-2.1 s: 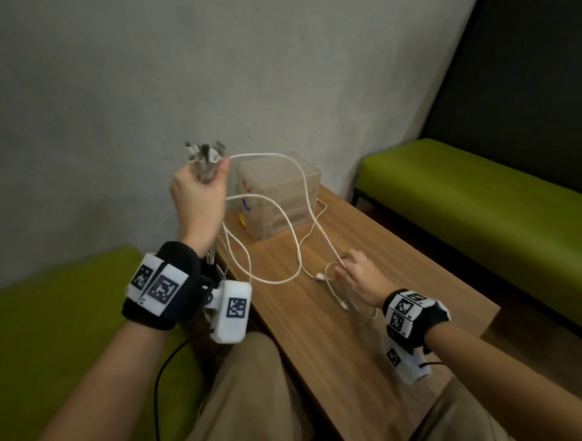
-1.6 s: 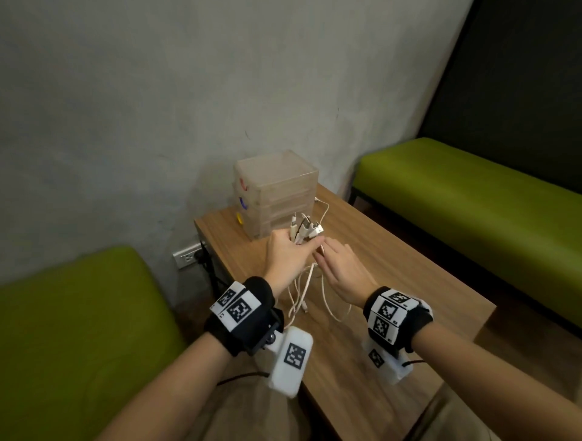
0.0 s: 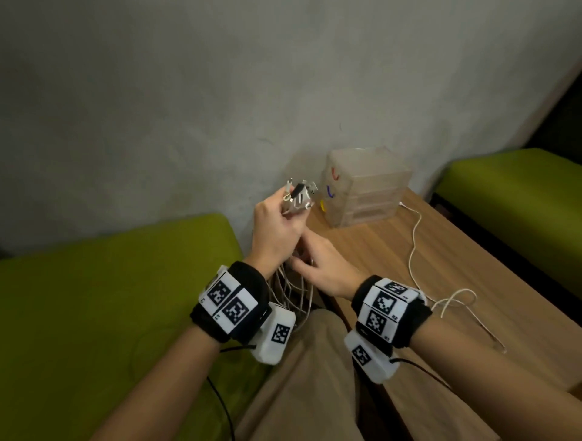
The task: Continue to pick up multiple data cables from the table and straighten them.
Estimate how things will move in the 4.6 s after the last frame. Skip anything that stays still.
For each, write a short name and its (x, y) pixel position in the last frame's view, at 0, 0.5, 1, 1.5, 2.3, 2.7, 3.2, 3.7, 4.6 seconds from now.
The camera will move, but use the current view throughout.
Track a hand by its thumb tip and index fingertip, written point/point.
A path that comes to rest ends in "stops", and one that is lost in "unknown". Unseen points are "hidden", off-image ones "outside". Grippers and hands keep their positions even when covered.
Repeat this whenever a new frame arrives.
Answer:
bundle of white and black data cables: (296, 205) (303, 216) (296, 212) (313, 208) (390, 221) (389, 218) (334, 180) (360, 167) (306, 150)
single white data cable: (436, 298) (436, 298) (436, 298) (436, 298) (451, 223) (471, 226) (417, 231) (395, 218) (360, 206)
left hand: (308, 199)/(303, 208) (315, 213)/(307, 208) (298, 216)/(293, 209) (322, 208)/(331, 209) (412, 229)/(410, 228) (403, 220)/(404, 218) (340, 172)/(353, 187) (382, 172)/(374, 179) (318, 137)/(316, 159)
right hand: (284, 253)/(279, 231) (280, 260)/(273, 243) (283, 254)/(280, 229) (355, 279)/(349, 269) (401, 241)/(401, 244) (398, 226)/(395, 231) (377, 244)/(382, 249) (373, 221)/(366, 229) (314, 232)/(305, 231)

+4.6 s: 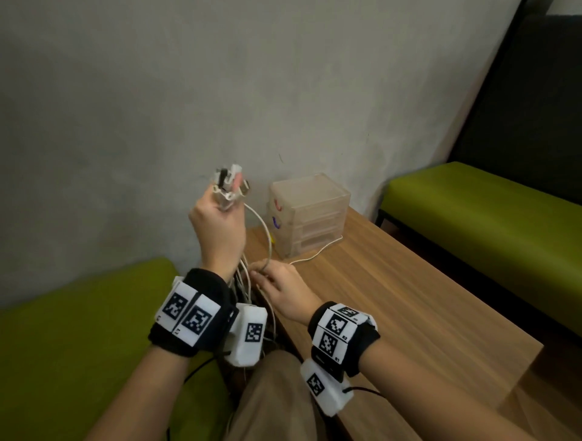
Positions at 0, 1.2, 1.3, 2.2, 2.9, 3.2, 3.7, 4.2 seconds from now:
bundle of white and black data cables: (228, 193) (113, 215) (132, 214) (229, 263) (122, 217) (156, 216) (172, 216) (193, 213)
single white data cable: (271, 255) (217, 304) (220, 299) (259, 268) hidden hidden hidden hidden
left hand: (239, 179)/(240, 201) (120, 180)/(136, 220) (137, 188)/(149, 227) (239, 250)/(238, 269) (132, 189)/(127, 217) (184, 200)/(172, 227) (179, 200)/(183, 226) (210, 200)/(212, 222)
right hand: (253, 272)/(245, 272) (190, 328)/(189, 335) (199, 310)/(194, 320) (223, 270)/(219, 283) (195, 320)/(194, 330) (231, 318)/(237, 304) (246, 289)/(226, 272) (201, 279)/(211, 225)

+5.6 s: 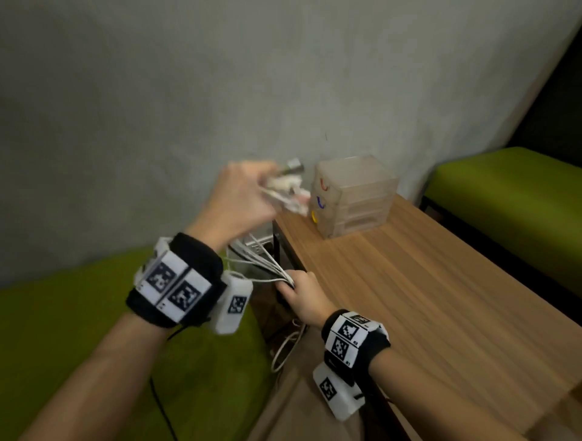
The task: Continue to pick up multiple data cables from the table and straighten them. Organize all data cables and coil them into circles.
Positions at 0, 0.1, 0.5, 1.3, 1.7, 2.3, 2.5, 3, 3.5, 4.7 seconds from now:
bundle of white and black data cables: (264, 257) (293, 245) (288, 227) (273, 170) (291, 193) (285, 194) (284, 185) (198, 109) (203, 108) (245, 212)
left hand: (307, 194)/(292, 191) (305, 255)/(299, 234) (282, 217)/(276, 219) (254, 146)/(252, 163) (310, 198)/(287, 196) (298, 195)/(286, 195) (282, 190)/(283, 186) (166, 57)/(166, 63) (150, 13)/(171, 37) (233, 114)/(223, 115)
right hand: (276, 281)/(285, 294) (277, 276)/(269, 277) (285, 234)/(278, 225) (273, 230)/(274, 234) (312, 213)/(300, 215) (285, 237)/(278, 219) (277, 229)/(273, 209) (281, 277)/(294, 292) (281, 258)/(290, 270) (288, 307)/(292, 281)

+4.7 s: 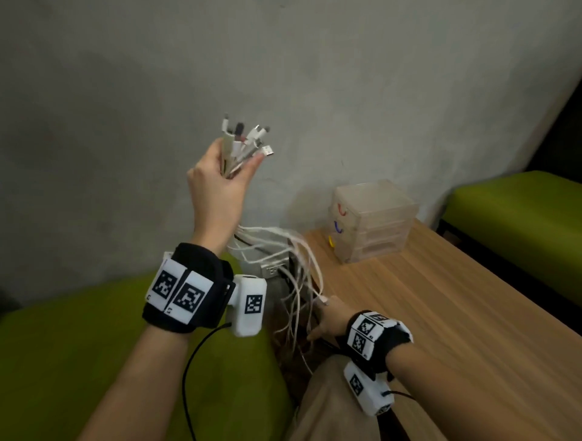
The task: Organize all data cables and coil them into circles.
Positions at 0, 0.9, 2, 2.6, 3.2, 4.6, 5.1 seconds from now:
bundle of white and black data cables: (268, 241) (292, 212) (330, 277) (312, 266) (311, 268) (297, 227) (303, 248)
left hand: (261, 149)/(250, 149) (314, 198)/(301, 203) (333, 273)/(318, 292) (314, 228)/(330, 226) (317, 267)/(312, 279) (315, 225)/(308, 224) (318, 246)/(300, 261)
right hand: (306, 335)/(309, 308) (298, 250)/(293, 250) (322, 249)/(350, 275) (310, 275)/(304, 277) (313, 283)/(326, 286) (289, 285)/(296, 290) (302, 285)/(314, 268)

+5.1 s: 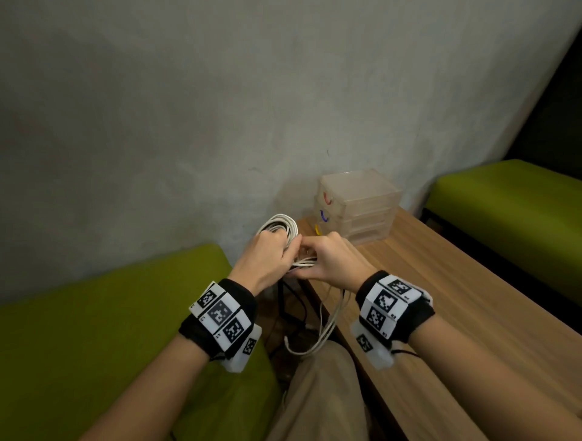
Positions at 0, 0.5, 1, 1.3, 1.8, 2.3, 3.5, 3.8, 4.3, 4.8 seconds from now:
bundle of white and black data cables: (287, 236) (306, 249) (282, 212) (295, 207) (287, 260) (295, 242) (314, 259) (307, 230) (313, 230) (314, 257)
left hand: (303, 234)/(285, 249) (322, 261)/(319, 281) (308, 198)/(306, 189) (311, 227)/(297, 221) (307, 244)/(292, 273) (304, 244)/(299, 256) (324, 215)/(325, 229) (296, 194)/(303, 205) (301, 201)/(317, 211) (332, 244)/(326, 238)
right hand: (287, 272)/(298, 256) (319, 232)/(326, 221) (287, 255)/(292, 259) (294, 262)/(296, 264) (291, 263)/(302, 254) (314, 227)/(314, 226) (310, 215)/(316, 211) (319, 218)/(317, 220) (317, 232)/(312, 217) (316, 252)/(314, 244)

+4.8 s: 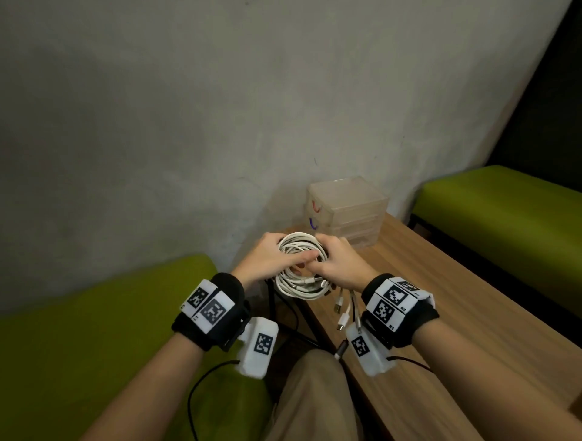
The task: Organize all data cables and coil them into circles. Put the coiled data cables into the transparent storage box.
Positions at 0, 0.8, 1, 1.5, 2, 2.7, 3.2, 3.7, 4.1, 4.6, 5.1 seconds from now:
bundle of white and black data cables: (302, 266) (300, 248) (310, 255) (319, 286) (321, 284) (310, 246) (309, 244) (318, 251) (358, 263) (357, 256) (355, 258)
transparent storage box with drawers: (347, 212) (347, 212) (347, 212) (347, 212) (347, 212) (347, 212) (344, 208) (350, 248) (351, 267) (347, 259) (347, 259)
left hand: (319, 253)/(313, 247) (293, 222)/(290, 228) (298, 236)/(296, 238) (344, 276)/(326, 239) (343, 270)/(333, 252) (327, 232)/(319, 219) (325, 233)/(315, 219) (333, 239)/(324, 224) (379, 256)/(369, 238) (381, 250)/(359, 229) (376, 254)/(362, 234)
right hand: (304, 261)/(302, 253) (317, 229)/(311, 214) (312, 232)/(318, 223) (321, 234)/(314, 249) (331, 243)/(318, 249) (323, 208)/(313, 212) (333, 219)/(330, 202) (366, 257)/(352, 239) (386, 289)/(388, 257) (356, 318)/(354, 316) (355, 317)/(354, 306)

